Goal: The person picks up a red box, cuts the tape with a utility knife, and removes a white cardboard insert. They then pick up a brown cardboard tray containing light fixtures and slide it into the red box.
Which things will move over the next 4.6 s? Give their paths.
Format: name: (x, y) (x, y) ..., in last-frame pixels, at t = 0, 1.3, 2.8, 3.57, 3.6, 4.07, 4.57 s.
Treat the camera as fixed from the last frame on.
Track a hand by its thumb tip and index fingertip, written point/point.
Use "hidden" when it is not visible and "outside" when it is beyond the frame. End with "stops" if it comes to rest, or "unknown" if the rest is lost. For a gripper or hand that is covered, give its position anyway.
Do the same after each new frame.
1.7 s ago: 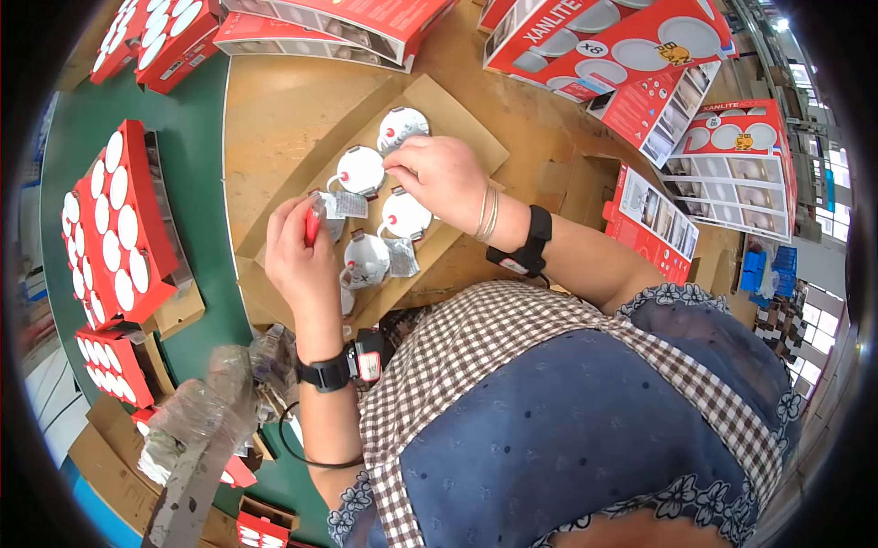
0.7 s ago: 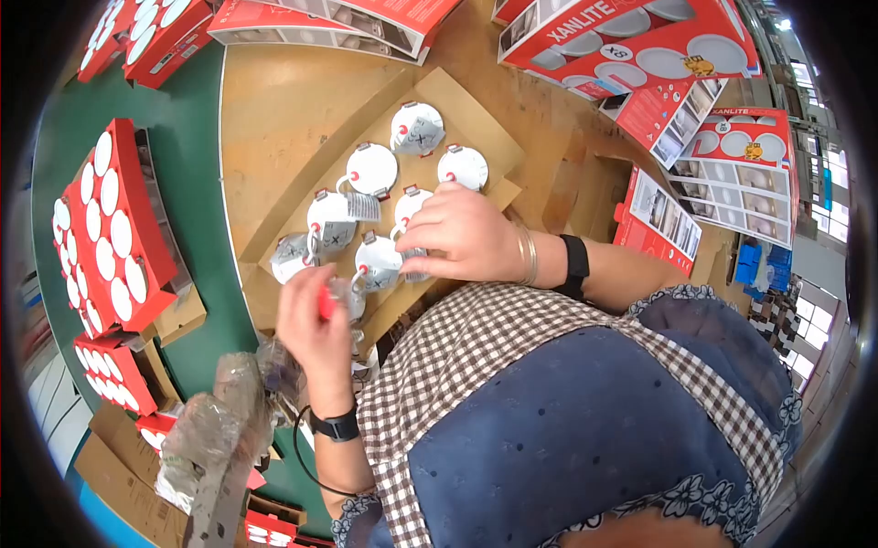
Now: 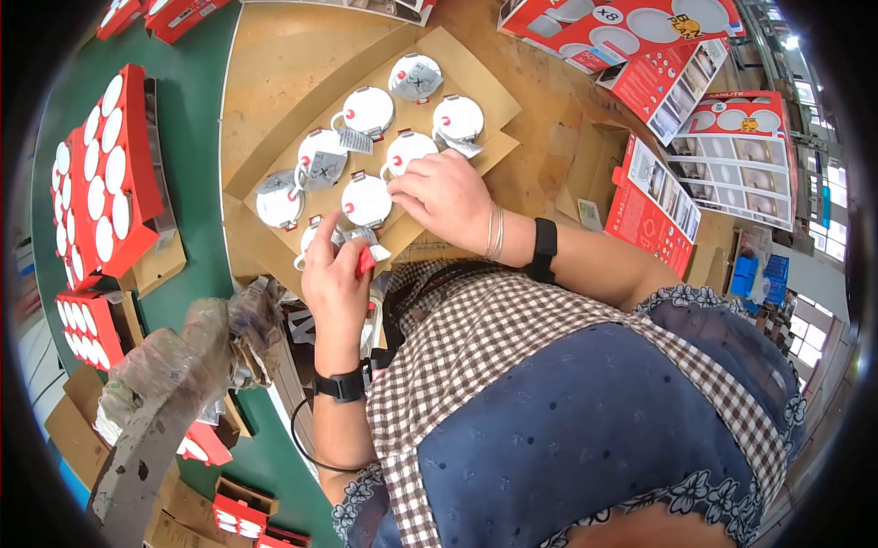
red utility knife: (365, 260) (303, 185) (306, 305) (305, 295) (302, 295) (300, 275) (303, 274)
left hand: (360, 263)/(360, 242) (304, 183)/(297, 163) (318, 292)/(298, 275) (309, 274)/(301, 266) (307, 273)/(299, 266) (305, 265)/(298, 258) (307, 267)/(299, 259)
right hand: (400, 199)/(400, 193) (351, 147)/(351, 142) (364, 232)/(364, 221) (354, 249)/(353, 244) (353, 248)/(352, 243) stops

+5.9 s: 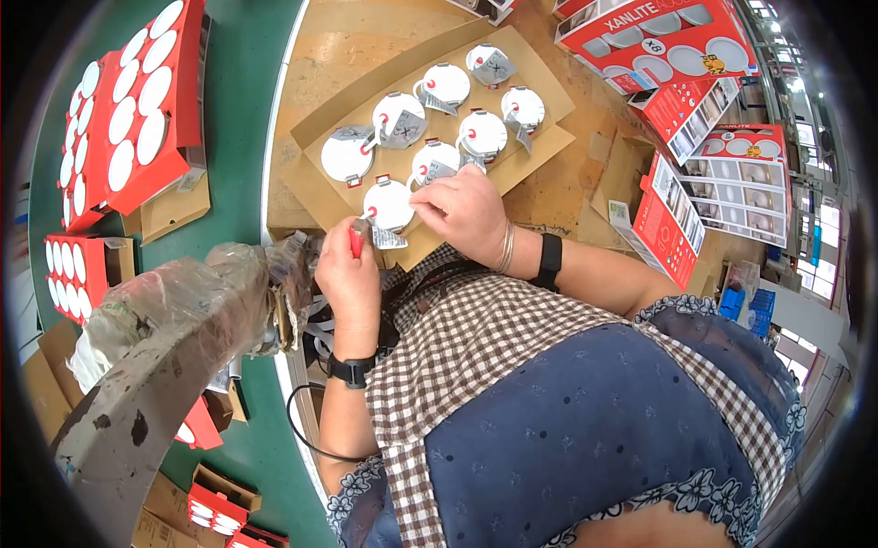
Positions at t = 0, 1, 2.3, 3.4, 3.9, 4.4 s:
red utility knife: (358, 238) (331, 269) hidden hidden hidden hidden
red and brown cardboard tray of eight lights: (432, 133) (432, 133) (733, 275) (725, 268) (622, 469) outside
left hand: (362, 232)/(355, 221) (340, 249)/(321, 229) (669, 235)/(671, 194) (692, 244)/(669, 231) (495, 524)/(460, 489) outside
right hand: (419, 208)/(421, 206) (518, 78)/(525, 65) (761, 278)/(768, 250) (736, 292)/(723, 275) (730, 331)/(699, 288) (491, 544)/(419, 526)

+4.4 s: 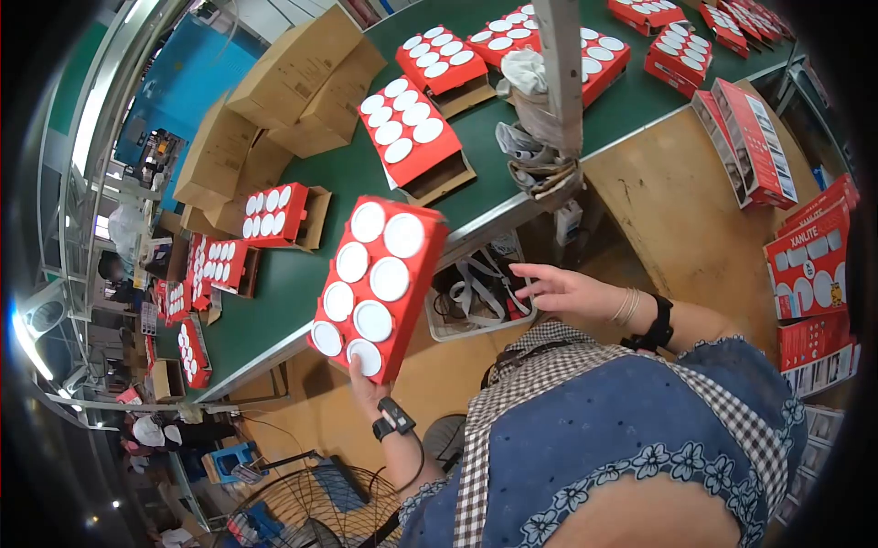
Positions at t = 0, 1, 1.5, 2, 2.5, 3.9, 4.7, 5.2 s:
red utility knife: hidden hidden hidden hidden (684, 209) (792, 198) (788, 193) (791, 202)
red and brown cardboard tray of eight lights: (375, 285) (397, 146) hidden hidden hidden hidden hidden hidden
red Xanlite box: (756, 140) (756, 140) (756, 140) (756, 133) (790, 234) (821, 245) (819, 237) (818, 234)
left hand: (354, 353)/(359, 340) (434, 184)/(431, 190) (731, 154)/(711, 164) (722, 147)/(715, 154) (692, 231)/(699, 211) (796, 208)/(797, 200) (792, 203)/(792, 198) (794, 212)/(795, 201)
right hand: (537, 307)/(516, 269) (711, 306)/(705, 299) (740, 345)/(735, 336) (745, 350)/(738, 344) (788, 271)/(798, 258) (774, 285)/(802, 285) (771, 282)/(801, 280) (772, 281)/(801, 276)

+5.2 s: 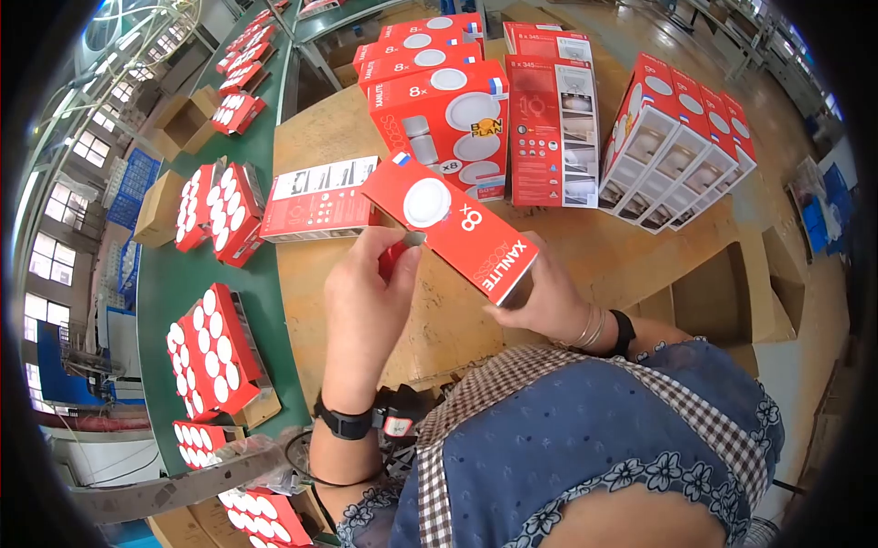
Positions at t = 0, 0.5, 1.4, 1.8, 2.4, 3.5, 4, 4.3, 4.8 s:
red utility knife: (395, 253) (398, 262) (366, 243) (376, 240) (420, 225) (402, 222) (414, 223) (431, 221) (419, 228)
red Xanlite box: (450, 230) (446, 233) (466, 219) (472, 222) (492, 227) (477, 221) (486, 222) (496, 219) (503, 201)
left hand: (410, 252)/(395, 243) (412, 262)/(402, 251) (418, 239)/(385, 200) (430, 249)/(393, 197) (446, 237)/(423, 185) (427, 232)/(406, 189) (457, 245)/(420, 187) (463, 242)/(443, 184) (453, 253)/(425, 170)
right hand: (490, 305)/(499, 242) (494, 297)/(504, 231) (516, 240)/(517, 183) (484, 231)/(482, 214) (481, 237)/(491, 223) (504, 248)/(514, 230) (483, 229)/(482, 207) (494, 235)/(496, 218) (503, 224)/(489, 212)

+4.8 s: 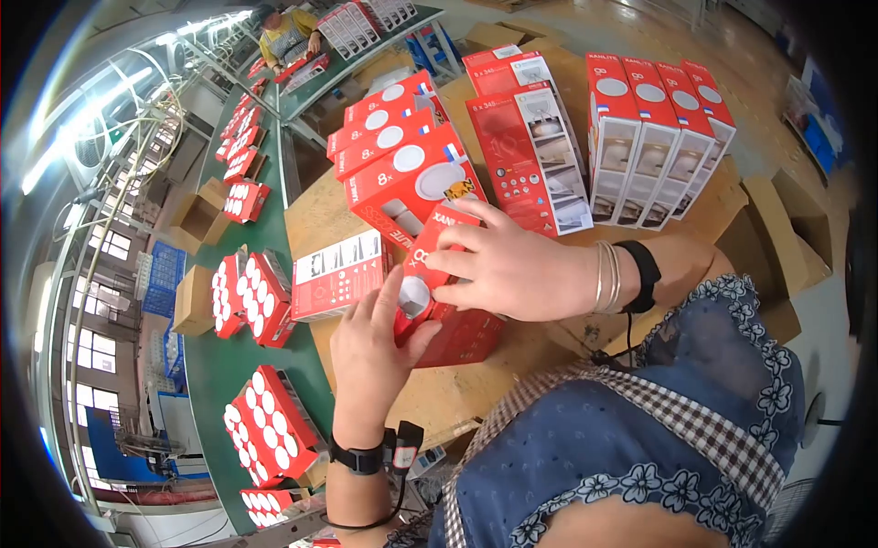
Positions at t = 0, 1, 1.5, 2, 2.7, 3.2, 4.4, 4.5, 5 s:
red utility knife: (403, 315) (383, 300) (379, 299) (378, 303) (393, 292) (401, 288) (378, 298) (374, 294) (390, 277)
left hand: (438, 327)/(396, 267) (419, 306)/(386, 270) (422, 309)/(383, 274) (423, 317)/(381, 274) (404, 302)/(391, 267) (402, 303)/(392, 260) (398, 292)/(379, 264) (399, 294)/(378, 265) (418, 287)/(392, 251)
right hand: (470, 298)/(456, 291) (450, 296)/(447, 283) (458, 278)/(454, 261) (453, 285)/(446, 270) (441, 290)/(449, 283) (436, 284)/(440, 275) (449, 290)/(450, 274) (441, 283)/(437, 265) (444, 291)/(439, 284)

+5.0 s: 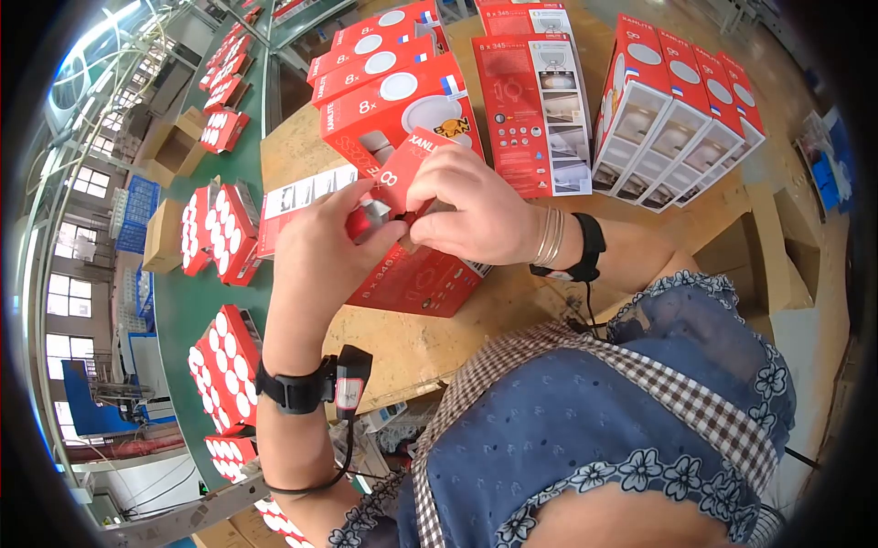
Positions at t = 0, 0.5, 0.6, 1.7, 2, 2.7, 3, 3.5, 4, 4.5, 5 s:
red utility knife: (362, 219) (349, 216) (370, 220) (429, 301) (506, 373) (500, 297) (494, 269) (505, 275) (402, 339) (409, 344) (340, 357)
red Xanlite box: (416, 247) (426, 259) (429, 259) (509, 320) (573, 308) (585, 267) (572, 254) (545, 269) (509, 297) (510, 296) (578, 264)
brown cardboard tray of lights with white insert: hidden hidden hidden (488, 267) (571, 243) (573, 240) (563, 216) (538, 221) (403, 302) (403, 308) (423, 321)
left hand: (394, 233)/(368, 188) (369, 218)/(364, 176) (392, 227)/(381, 172) (413, 299)/(421, 273) (505, 347)/(534, 324) (496, 293)/(508, 262) (483, 276)/(486, 235) (484, 268)/(492, 254) (415, 330)/(413, 339) (422, 332)/(419, 346) (353, 346)/(351, 353)
right hand: (424, 241)/(419, 232) (447, 254)/(450, 248) (444, 255)/(445, 243) (539, 337)/(521, 328) (579, 320)/(559, 307) (645, 252)/(650, 234) (630, 261)/(681, 180) (583, 304)/(579, 243) (581, 261)/(582, 238) (577, 244)/(570, 248) (624, 215)/(615, 223)

